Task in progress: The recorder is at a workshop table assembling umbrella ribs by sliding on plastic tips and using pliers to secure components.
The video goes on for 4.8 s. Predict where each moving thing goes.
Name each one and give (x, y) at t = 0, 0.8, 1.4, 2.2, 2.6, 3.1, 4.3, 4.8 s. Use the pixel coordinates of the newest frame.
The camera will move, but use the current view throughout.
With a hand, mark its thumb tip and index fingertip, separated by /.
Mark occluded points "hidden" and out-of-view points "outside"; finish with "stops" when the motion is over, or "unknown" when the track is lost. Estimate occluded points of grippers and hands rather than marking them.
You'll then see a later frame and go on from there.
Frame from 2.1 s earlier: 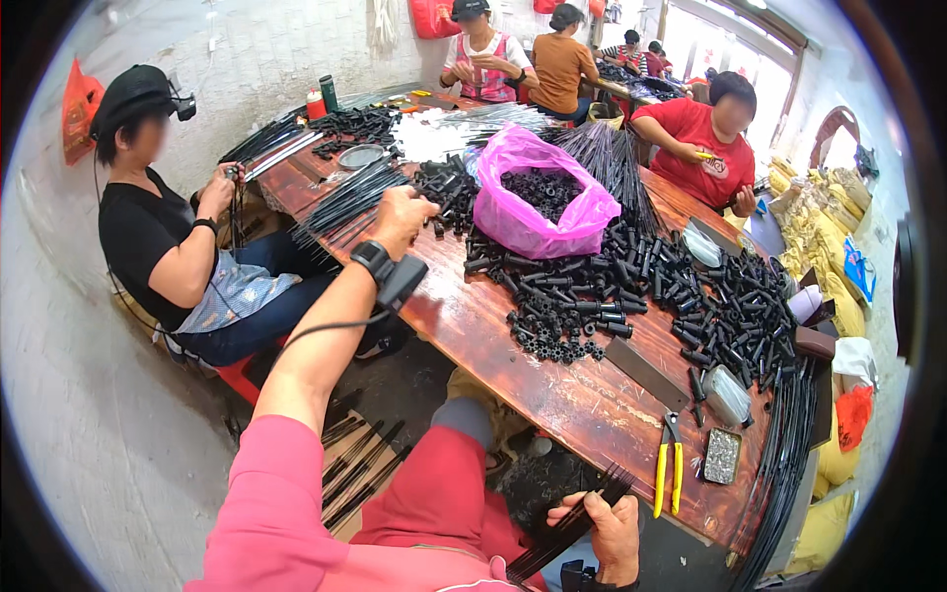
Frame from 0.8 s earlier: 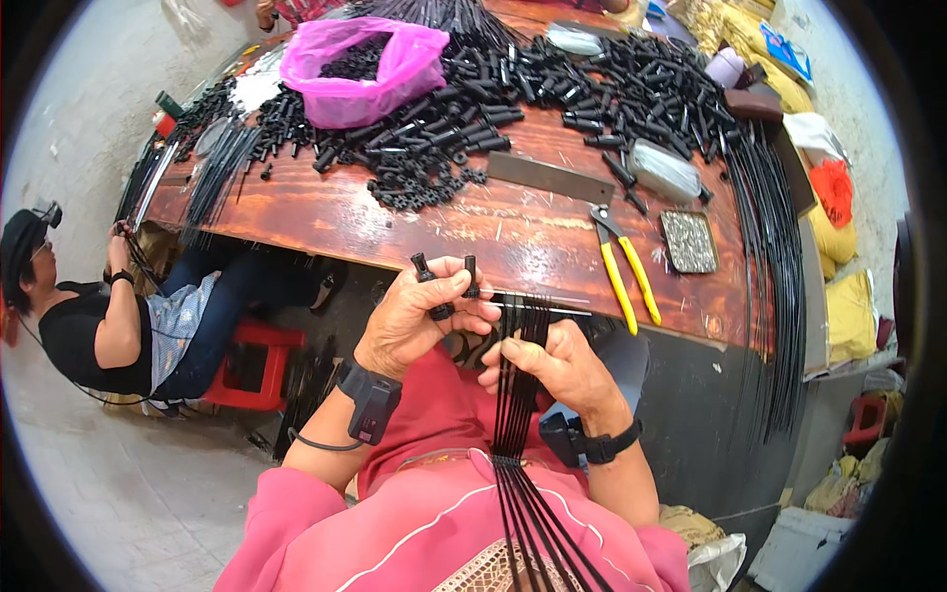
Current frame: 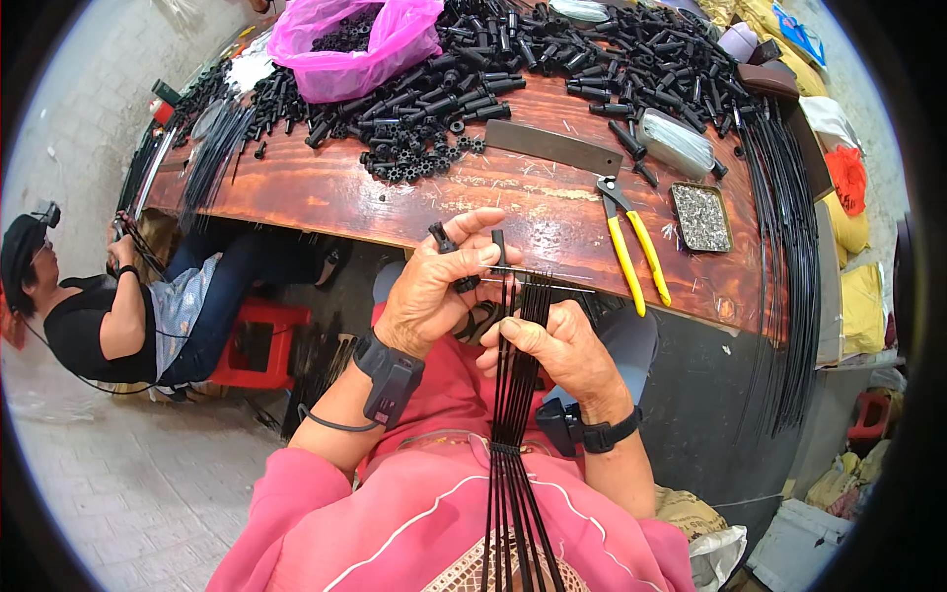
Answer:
short black plastic notch cap: (499, 247) (504, 251) (510, 255) (516, 257) (512, 251) (509, 238) (509, 270) (500, 269)
long black plastic runner sleeve: (451, 255) (450, 255) (451, 253) (442, 273) (459, 268) (452, 260) (465, 285) (453, 280)
left hand: (486, 248)/(495, 215) (493, 255)/(506, 223) (499, 260)/(510, 222) (495, 286)/(509, 233) (511, 264)/(516, 253) (508, 250)/(504, 236) (493, 273)/(508, 263) (485, 271)/(498, 230)
right hand: (505, 321)/(490, 342) (511, 317)/(495, 337) (512, 317)/(496, 339) (517, 313)/(501, 335) (510, 320)/(496, 335) (522, 300)/(539, 328) (519, 323)/(515, 339) (512, 320)/(514, 338)

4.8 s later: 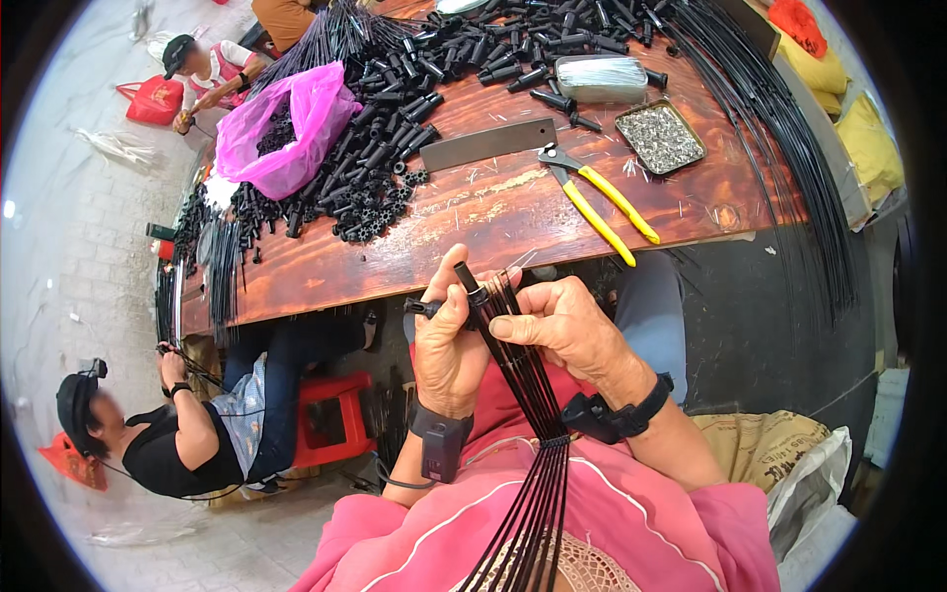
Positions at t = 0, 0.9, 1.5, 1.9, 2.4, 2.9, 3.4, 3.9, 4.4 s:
short black plastic notch cap: (469, 283) (480, 266) (499, 263) (500, 259) (495, 265) (494, 276) hidden hidden hidden
long black plastic runner sleeve: (431, 309) (432, 303) (447, 306) (447, 306) (438, 216) (456, 223) (465, 230) (465, 236) (474, 239)
left hand: (450, 292)/(458, 247) (464, 280)/(457, 239) (488, 300)/(477, 241) (476, 298)/(473, 252) (437, 216)/(444, 187) (468, 224)/(472, 202) (474, 236)/(481, 210) (471, 240)/(481, 214) (475, 250)/(492, 216)
right hand: (495, 325)/(509, 340) (502, 292)/(499, 281) (503, 303)/(488, 266) (509, 301)/(493, 268) (508, 304)/(493, 291) (504, 306)/(491, 290) (509, 301)/(498, 288) stops

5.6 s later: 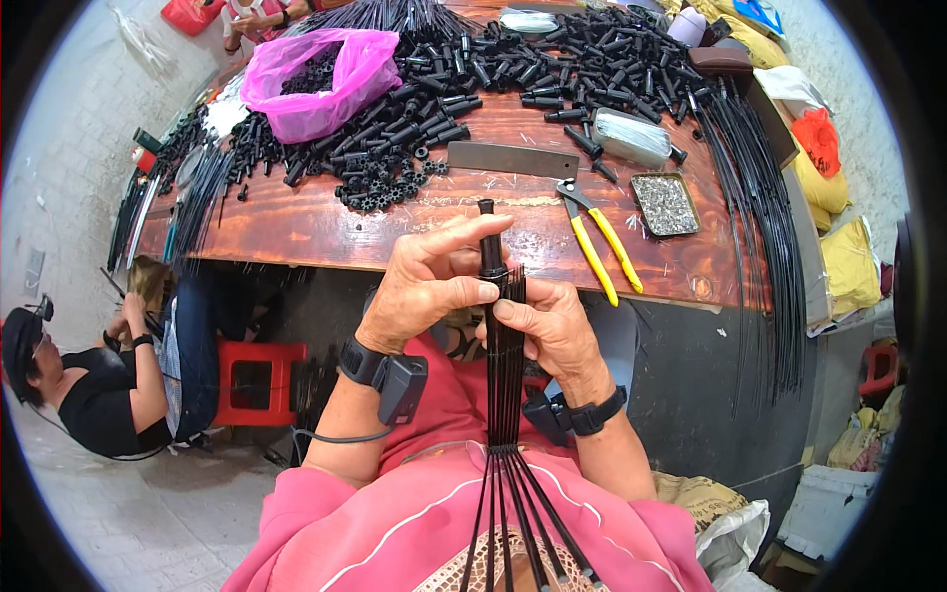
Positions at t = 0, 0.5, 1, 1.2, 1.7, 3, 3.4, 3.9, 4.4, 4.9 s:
bundle of black umbrella ribs: (505, 406) (506, 407) (507, 406) (506, 402) (505, 395) (456, 342) (461, 326) (474, 325) (468, 319) (442, 322)
long black plastic runner sleeve: (490, 246) (497, 247) (494, 248) (487, 252) (473, 250) (440, 223) (445, 218) (457, 225) (458, 215) (428, 213)
left hand: (494, 295)/(504, 219) (501, 297)/(512, 221) (490, 300)/(502, 225) (480, 306)/(487, 226) (470, 309)/(459, 217) (452, 254)/(445, 234) (442, 246)/(438, 233) (448, 254)/(458, 243) (440, 241)/(461, 235) (414, 239)/(435, 241)
right hand: (500, 305)/(489, 296) (504, 307)/(492, 299) (502, 310)/(489, 297) (497, 316)/(482, 299) (486, 314)/(469, 302) (441, 283)/(437, 247) (461, 284)/(470, 273) (479, 279)/(488, 305) (477, 274)/(471, 296) (444, 273)/(447, 301)

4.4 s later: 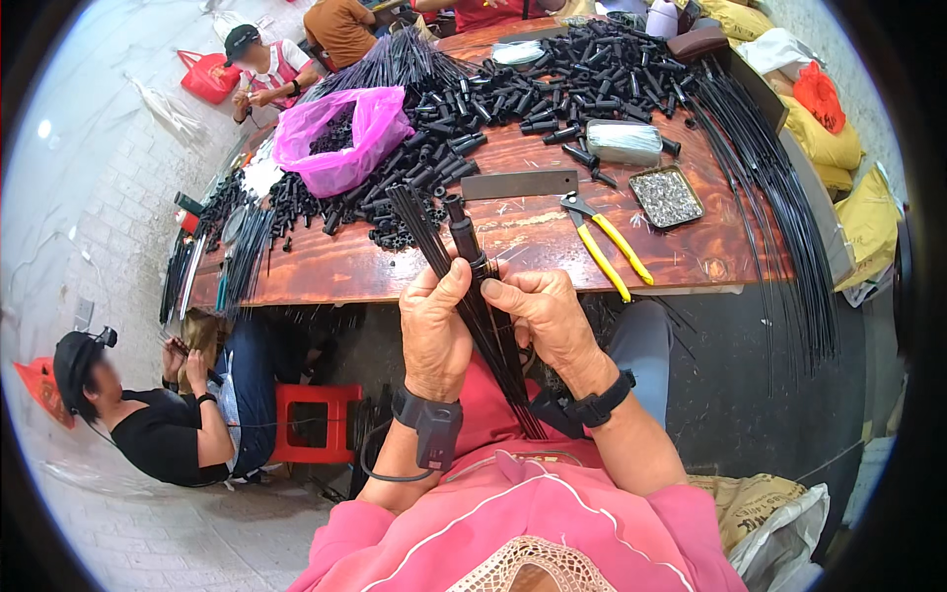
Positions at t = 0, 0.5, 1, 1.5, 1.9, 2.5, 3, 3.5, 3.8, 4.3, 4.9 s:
bundle of black umbrella ribs: (485, 326) (463, 331) (451, 339) (454, 330) (446, 342) (446, 341) (445, 339) (455, 342) (464, 336) (463, 336) (445, 340)
long black plastic runner sleeve: (465, 237) (440, 239) (431, 248) (420, 240) (416, 257) (410, 255) (411, 264) (421, 270) (433, 268) (440, 270) (429, 277)
left hand: (451, 260)/(470, 254) (430, 261)/(449, 261) (428, 276)/(444, 273) (421, 263)/(434, 264) (415, 280)/(439, 279) (404, 275)/(427, 277) (398, 287)/(437, 272) (409, 294)/(449, 283) (414, 293)/(456, 278) (418, 292)/(466, 281) (412, 310)/(459, 323)
right hand: (488, 285)/(488, 306) (460, 288)/(468, 314) (450, 297)/(464, 325) (446, 290)/(459, 314) (438, 305)/(452, 322) (431, 304)/(453, 321) (433, 317)/(453, 321) (443, 327)/(465, 326) (455, 320)/(477, 323) (461, 325)/(476, 294) (463, 328)/(484, 305)

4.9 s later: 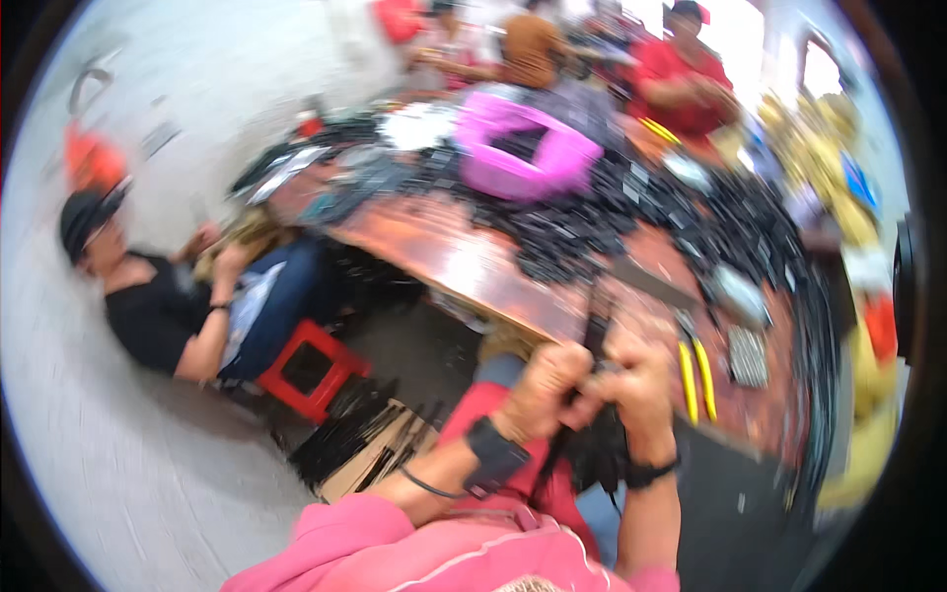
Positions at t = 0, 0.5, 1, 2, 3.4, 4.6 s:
bundle of black umbrella ribs: (577, 388) (575, 362) (568, 370) (564, 360) (586, 371) (597, 378)
long black plastic runner sleeve: (598, 329) (597, 321) (585, 331) (577, 321) (608, 338) (623, 341)
left hand: (580, 349)/(598, 380) (568, 347)/(600, 349) (551, 362)/(597, 366) (555, 352)/(592, 343) (582, 369)/(617, 352) (596, 374)/(628, 338)
right hand: (594, 386)/(620, 376) (595, 364)/(592, 355) (577, 371)/(566, 375) (582, 362)/(580, 354) (620, 364)/(618, 392) (624, 380)/(620, 390)

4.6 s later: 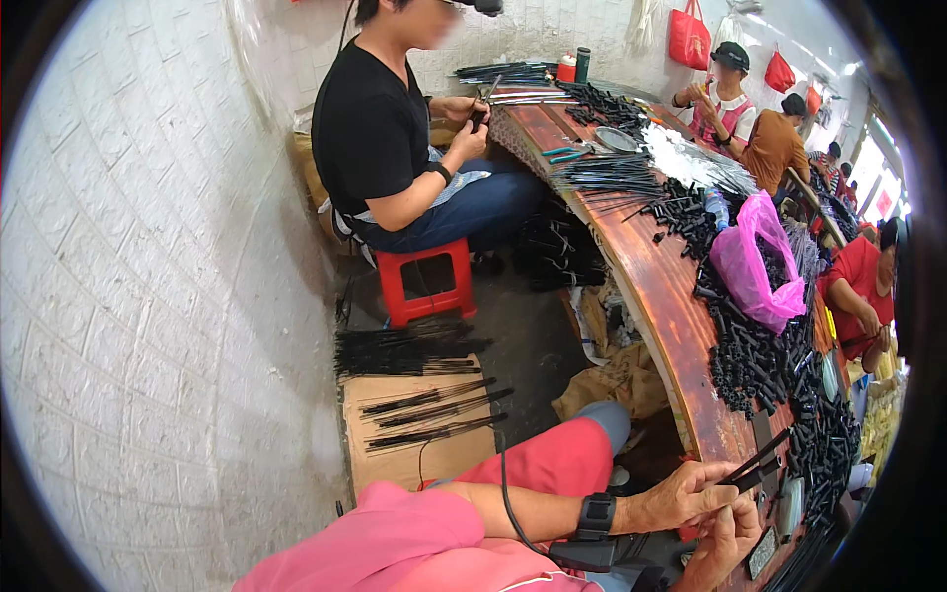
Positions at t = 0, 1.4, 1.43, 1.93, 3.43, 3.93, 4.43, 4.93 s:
bundle of black umbrella ribs: (716, 491) (690, 490) (690, 487) (670, 420) (673, 448) (679, 456) stops
long black plastic runner sleeve: (752, 478) (732, 477) (732, 476) (702, 401) (706, 410) (712, 419) stops
yellow-handled pliers: (738, 533) (738, 533) (738, 533) (738, 533) (679, 508) (689, 487) (695, 493) (700, 500)
left hand: (730, 491)/(751, 476) (701, 460)/(694, 481) (700, 457)/(693, 478) (683, 412)/(675, 444) (685, 390)/(708, 447) (695, 405)/(713, 458) (702, 412)/(714, 463) (701, 417)/(714, 461)
right hand: (729, 505)/(719, 510) (669, 503)/(667, 503) (665, 503)/(662, 505) (699, 536)/(683, 543) (660, 529)/(696, 494) (683, 512)/(727, 473) (697, 510)/(738, 478) (707, 511)/(735, 490)

